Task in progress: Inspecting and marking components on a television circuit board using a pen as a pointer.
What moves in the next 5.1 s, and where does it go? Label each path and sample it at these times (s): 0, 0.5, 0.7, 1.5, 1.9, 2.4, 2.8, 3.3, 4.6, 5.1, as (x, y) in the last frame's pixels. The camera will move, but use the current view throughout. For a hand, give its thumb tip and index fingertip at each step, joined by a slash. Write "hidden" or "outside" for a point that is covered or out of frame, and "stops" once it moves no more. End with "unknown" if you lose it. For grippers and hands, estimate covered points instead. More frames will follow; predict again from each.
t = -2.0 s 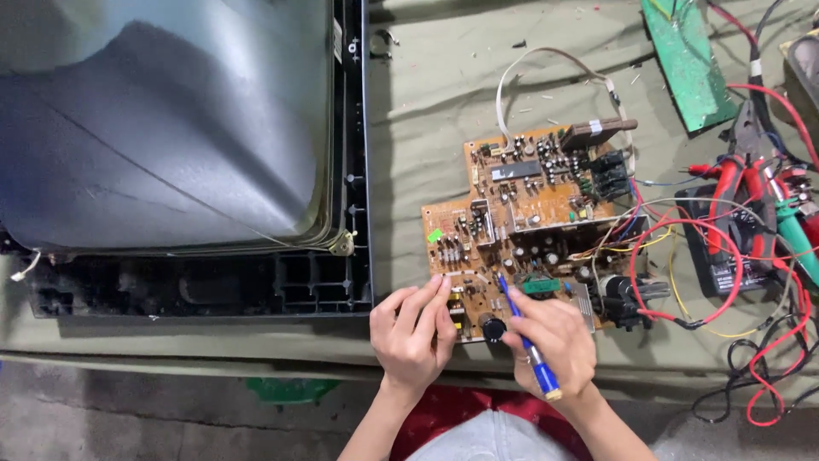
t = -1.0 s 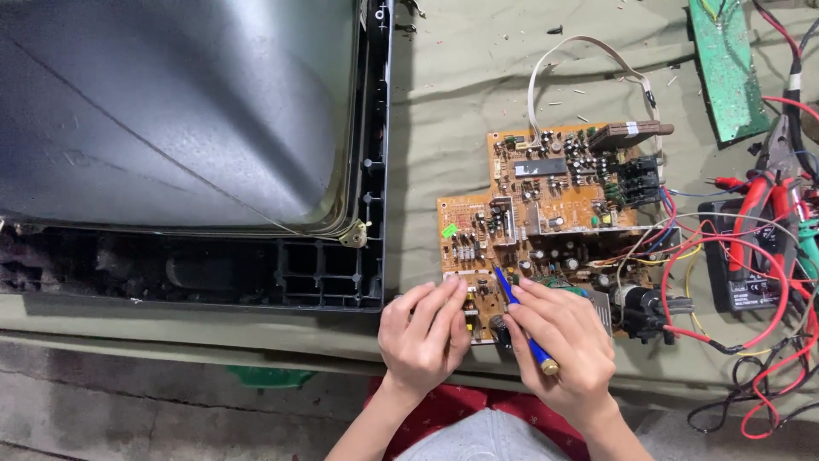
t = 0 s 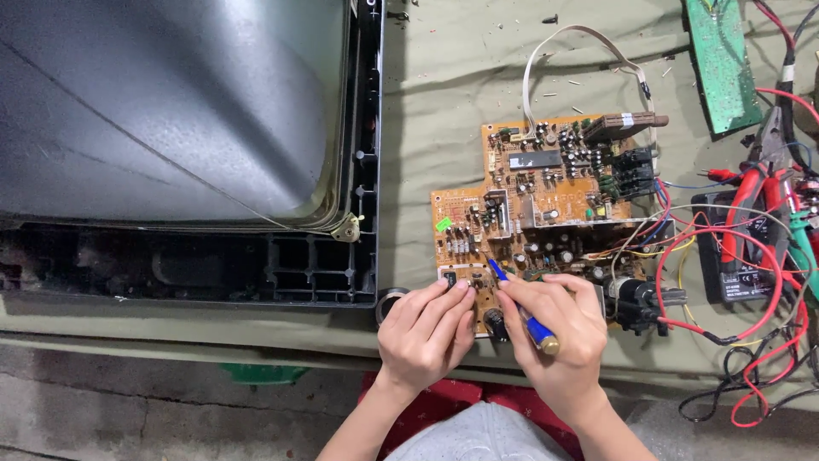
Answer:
blue pen: (522, 307) (530, 318) (525, 317) (518, 319) (517, 320) (514, 321) (514, 320) (538, 324) (552, 307) (542, 315)
left hand: (470, 313)/(472, 294) (455, 314)/(459, 291) (452, 305)/(455, 281) (456, 299)/(457, 276) (459, 298)/(458, 277) (460, 299)/(459, 277) (460, 299)/(460, 277) (460, 297)/(460, 277) (455, 296)/(454, 278) (455, 296)/(453, 277)
right hand: (504, 298)/(503, 291) (512, 306)/(511, 303) (509, 306)/(508, 299) (505, 315)/(501, 304) (504, 317)/(497, 306) (505, 317)/(495, 305) (505, 319)/(492, 304) (517, 313)/(523, 301) (532, 303)/(544, 297) (525, 310)/(537, 308)

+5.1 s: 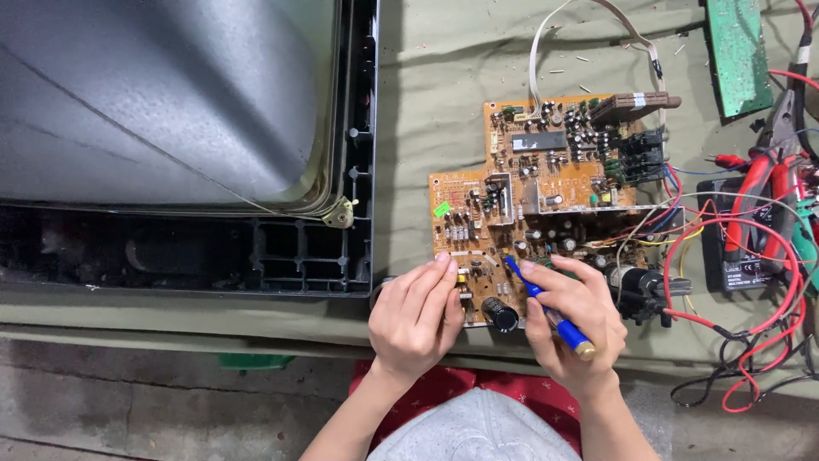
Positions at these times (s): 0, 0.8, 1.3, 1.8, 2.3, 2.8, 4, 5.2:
blue pen: (549, 307) (544, 303) (549, 319) outside (753, 326) (736, 310) outside outside
large television circuit board: (552, 213) (552, 213) (552, 213) (552, 213) (552, 213) (542, 223) (600, 204) (572, 160)
left hand: (457, 287)/(455, 267) (457, 286)/(455, 266) (458, 287)/(457, 265) (478, 374)/(489, 344) (542, 348)/(528, 307) (585, 360)/(582, 343) (778, 284)/(757, 300) (458, 223)/(471, 223)
right hand: (531, 302)/(544, 300) (527, 299)/(536, 296) (533, 312)/(536, 315) outside (753, 317)/(732, 305) (739, 298)/(724, 291) outside outside/(800, 200)

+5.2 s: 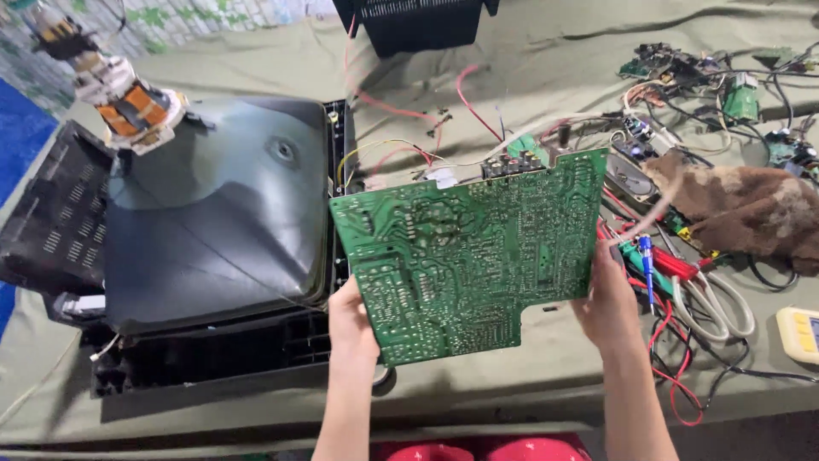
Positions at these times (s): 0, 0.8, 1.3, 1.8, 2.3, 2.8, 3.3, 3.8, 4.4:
blue pen: (648, 266) (648, 266) (648, 266) (647, 268) (672, 241) (516, 233) (483, 235) (471, 247) (473, 247)
large television circuit board: (471, 254) (488, 292) (467, 300) stops
left hand: (372, 270)/(379, 270) (391, 278)/(409, 267) (380, 297)/(396, 284) (390, 297)/(388, 289) (399, 303)/(382, 276) (395, 299)/(383, 272) stops
right hand: (593, 249)/(573, 235) (569, 278)/(546, 280) (547, 292)/(546, 308) (644, 283)/(654, 280) (651, 269)/(663, 252) (474, 225)/(487, 230) (446, 224)/(456, 238) (430, 235)/(449, 242) (438, 233)/(458, 244)

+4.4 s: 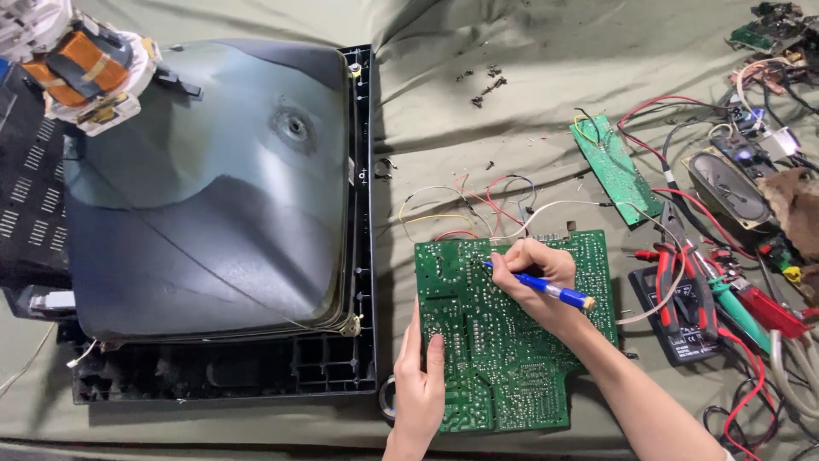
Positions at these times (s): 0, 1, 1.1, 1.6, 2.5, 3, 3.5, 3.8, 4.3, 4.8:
blue pen: (539, 284) (544, 282) (544, 282) (544, 281) (547, 279) (548, 278) (557, 267) (536, 267) stops
right hand: (493, 260)/(519, 280) (496, 260)/(525, 278) (496, 259)/(523, 277) (497, 260)/(523, 278) (499, 259)/(524, 278) (500, 258)/(525, 277) (504, 245)/(524, 263) (489, 241)/(511, 259) stops

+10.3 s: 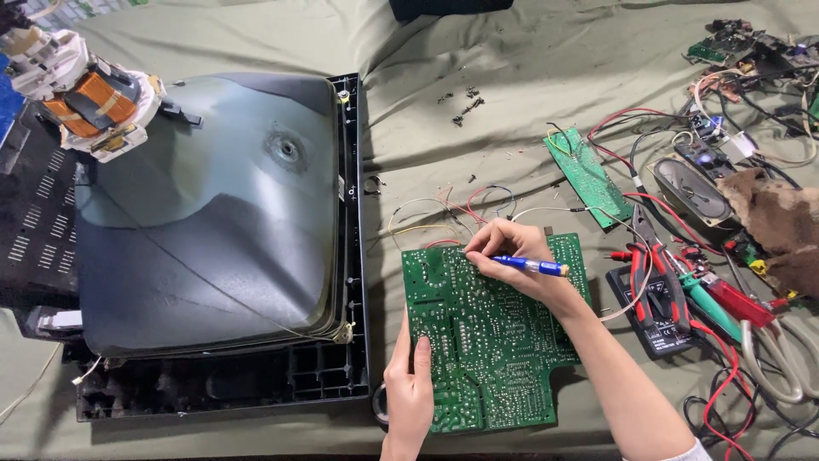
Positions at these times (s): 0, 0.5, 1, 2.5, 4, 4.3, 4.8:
blue pen: (520, 264) (521, 265) (518, 266) (509, 298) (509, 300) (511, 298) (529, 279)
right hand: (470, 260)/(487, 262) (472, 259)/(490, 265) (468, 261)/(484, 264) (479, 265)/(495, 279) (482, 261)/(494, 277) (476, 264)/(492, 278) (477, 259)/(491, 266)

